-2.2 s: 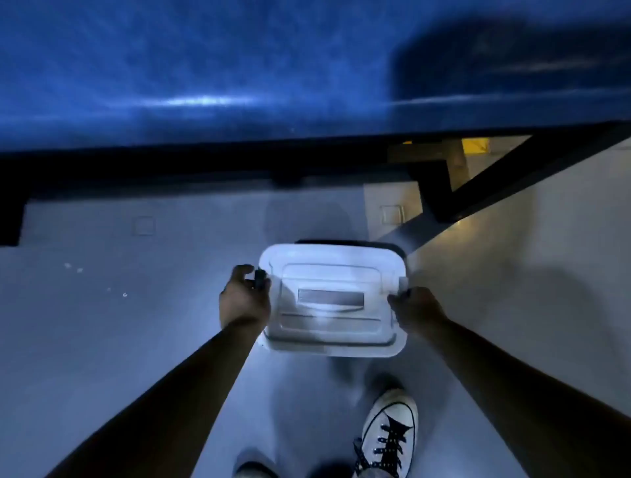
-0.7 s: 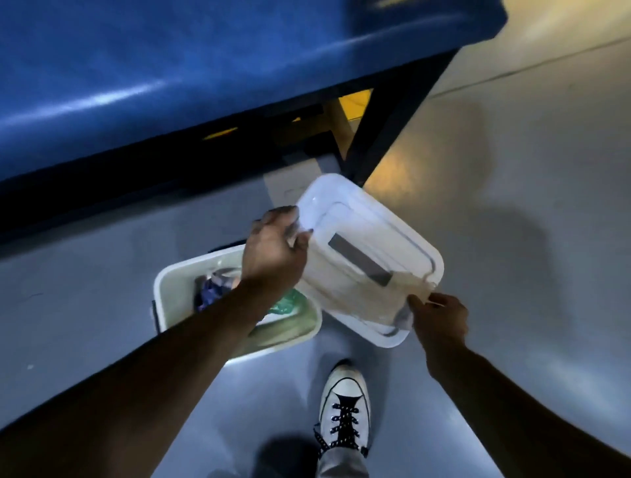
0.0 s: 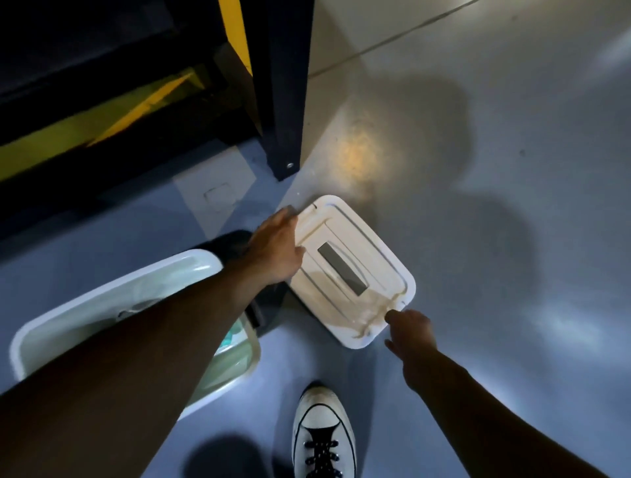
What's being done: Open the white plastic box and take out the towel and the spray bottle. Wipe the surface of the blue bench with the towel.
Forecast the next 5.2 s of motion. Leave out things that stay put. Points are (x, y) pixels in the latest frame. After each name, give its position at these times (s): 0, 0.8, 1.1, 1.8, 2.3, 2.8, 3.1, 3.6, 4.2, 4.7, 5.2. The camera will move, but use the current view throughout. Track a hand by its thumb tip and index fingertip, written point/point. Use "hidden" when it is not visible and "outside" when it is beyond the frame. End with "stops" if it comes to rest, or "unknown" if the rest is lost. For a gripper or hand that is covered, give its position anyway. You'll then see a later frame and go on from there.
white plastic box lid: (346, 270) (340, 269) (340, 269) (340, 269) (340, 269) (340, 269) (340, 269) (340, 269) (348, 269) (355, 235) (175, 310)
blue-purple towel: (88, 364) (88, 364) (120, 363) (132, 353) (117, 383) (114, 384) (217, 472) (245, 412) (242, 424) stops
green spray bottle: (227, 340) (191, 319) (191, 316) (186, 316) (321, 348) (311, 354) (307, 359) stops
left hand: (305, 245)/(297, 213) (81, 403)/(78, 389) (127, 383)/(115, 342) (107, 366)/(109, 360) (92, 430)/(73, 427) (93, 440)/(61, 454) outside (232, 457)/(230, 438) (314, 241)/(289, 212) (290, 210)/(277, 193) (82, 344)/(81, 345)
right hand: (387, 321)/(386, 320) (174, 359)/(180, 300) (156, 357)/(180, 303) (130, 373)/(152, 300) (278, 390)/(315, 348) (283, 402)/(312, 350) (339, 429)/(339, 411) (358, 347)/(355, 355) (376, 305)/(380, 310) (412, 273)/(411, 266) (299, 275)/(280, 272)

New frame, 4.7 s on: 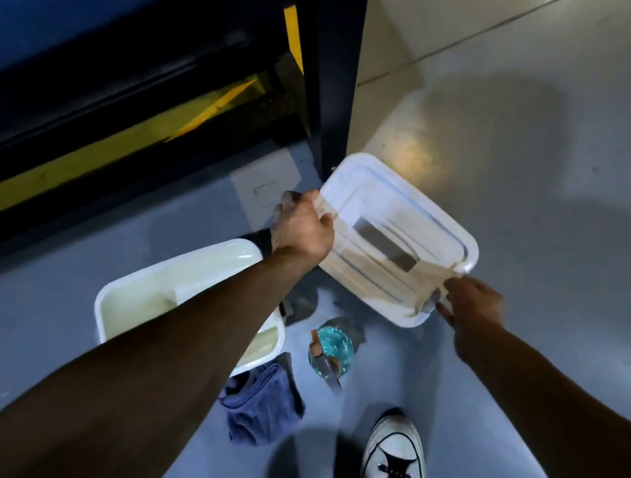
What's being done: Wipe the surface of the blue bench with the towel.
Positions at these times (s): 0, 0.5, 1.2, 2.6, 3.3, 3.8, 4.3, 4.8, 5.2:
white plastic box lid: (388, 241) (237, 283) (196, 320) (205, 297) stops
blue-purple towel: (261, 402) (261, 402) (261, 402) outside outside outside outside outside outside
left hand: (327, 211)/(318, 195) (145, 307)/(144, 307) (120, 359)/(112, 358) outside unknown
right hand: (444, 287)/(443, 279) (326, 273)/(310, 268) (255, 315)/(268, 275) outside unknown

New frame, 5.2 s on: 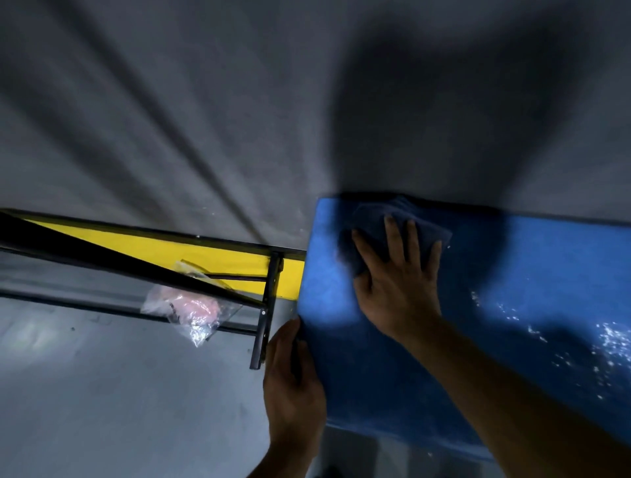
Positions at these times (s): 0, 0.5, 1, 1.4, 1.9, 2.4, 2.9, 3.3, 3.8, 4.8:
blue-purple towel: (392, 239) (347, 322) (330, 289) (387, 246) (455, 376) (448, 244) (546, 414) (489, 270) (533, 299) (595, 267)
left hand: (296, 342)/(297, 315) (281, 334)/(296, 325) (283, 327)/(304, 336) (309, 330)/(304, 320) (365, 316)/(363, 289) (372, 316)/(365, 289) (372, 318)/(364, 290) (372, 320)/(365, 289) (378, 321)/(365, 291) (484, 339)/(477, 302)
right hand: (363, 272)/(359, 236) (321, 373)/(319, 339) (319, 323)/(306, 281) (364, 273)/(358, 235) (416, 414)/(414, 344) (425, 263)/(410, 226) (499, 464)/(487, 387) (463, 297)/(444, 256) (494, 328)/(488, 277) (557, 288)/(541, 247)

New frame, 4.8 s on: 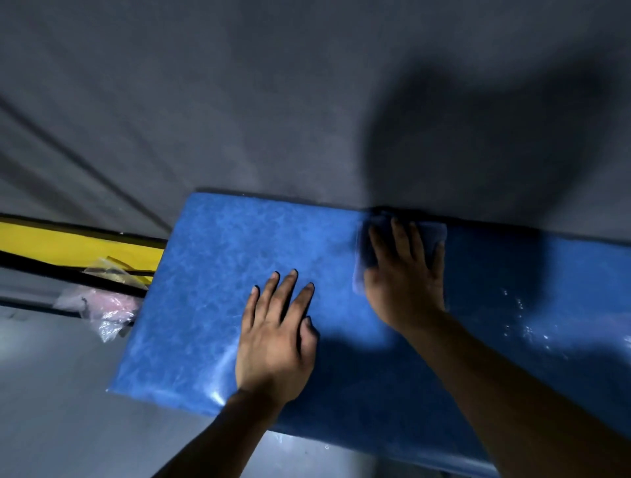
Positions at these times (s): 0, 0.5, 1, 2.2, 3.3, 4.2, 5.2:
blue-purple towel: (400, 256) (425, 319) (443, 392) (514, 374) (583, 388) (591, 301) outside
left hand: (302, 321)/(306, 288) (304, 323)/(306, 289) (356, 341)/(364, 307) (367, 352)/(368, 310) (429, 363)/(423, 319) (523, 377)/(523, 329) (604, 393)/(558, 342)
right hand: (374, 275)/(377, 241) (395, 349)/(396, 299) (405, 430)/(410, 358) (483, 400)/(488, 341) (562, 414)/(542, 352) (596, 338)/(549, 291) outside

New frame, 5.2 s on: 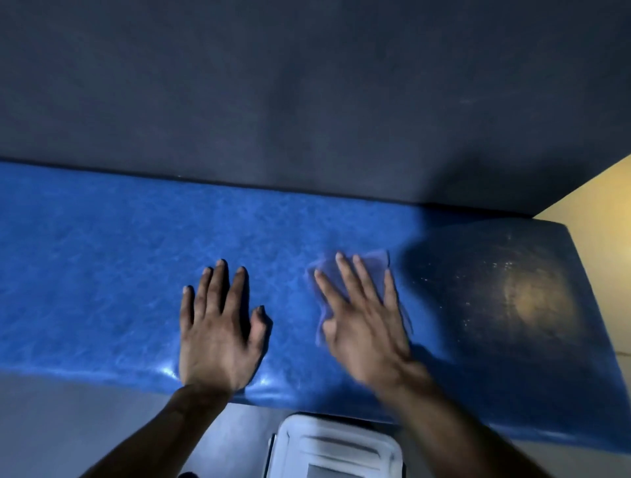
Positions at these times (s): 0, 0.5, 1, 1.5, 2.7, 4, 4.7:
blue-purple towel: (355, 294) (381, 260) (422, 367) (383, 242) (481, 363) (566, 368) (538, 243)
left hand: (257, 310)/(237, 273) (255, 309)/(237, 272) (345, 328)/(333, 285) (335, 330)/(329, 290) (416, 343)/(406, 294) (452, 340)/(430, 294) (449, 340)/(431, 293)
right hand: (330, 322)/(321, 272) (361, 279)/(353, 240) (392, 418)/(388, 346) (355, 248)/(354, 219) (459, 388)/(448, 333) (539, 392)/(529, 336) (523, 245)/(523, 225)

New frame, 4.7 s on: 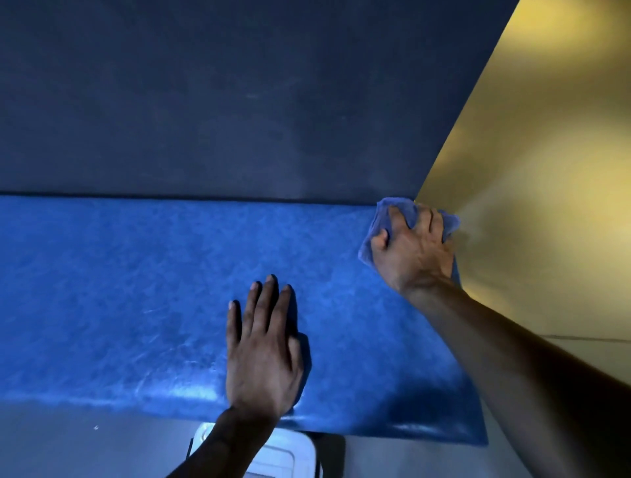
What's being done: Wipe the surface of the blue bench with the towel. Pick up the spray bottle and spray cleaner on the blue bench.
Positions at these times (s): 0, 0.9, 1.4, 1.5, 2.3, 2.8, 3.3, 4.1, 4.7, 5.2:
blue-purple towel: (404, 232) (445, 378) (434, 241) (434, 228) (459, 414) outside outside outside stops
left hand: (291, 336)/(285, 290) (354, 328)/(355, 286) (354, 325)/(356, 285) (353, 324)/(356, 283) (349, 342)/(351, 304) outside outside outside outside outside
right hand: (384, 235)/(395, 214) (415, 396)/(435, 349) (422, 238)/(439, 214) (425, 227)/(440, 204) (454, 427)/(477, 396) outside outside outside outside outside

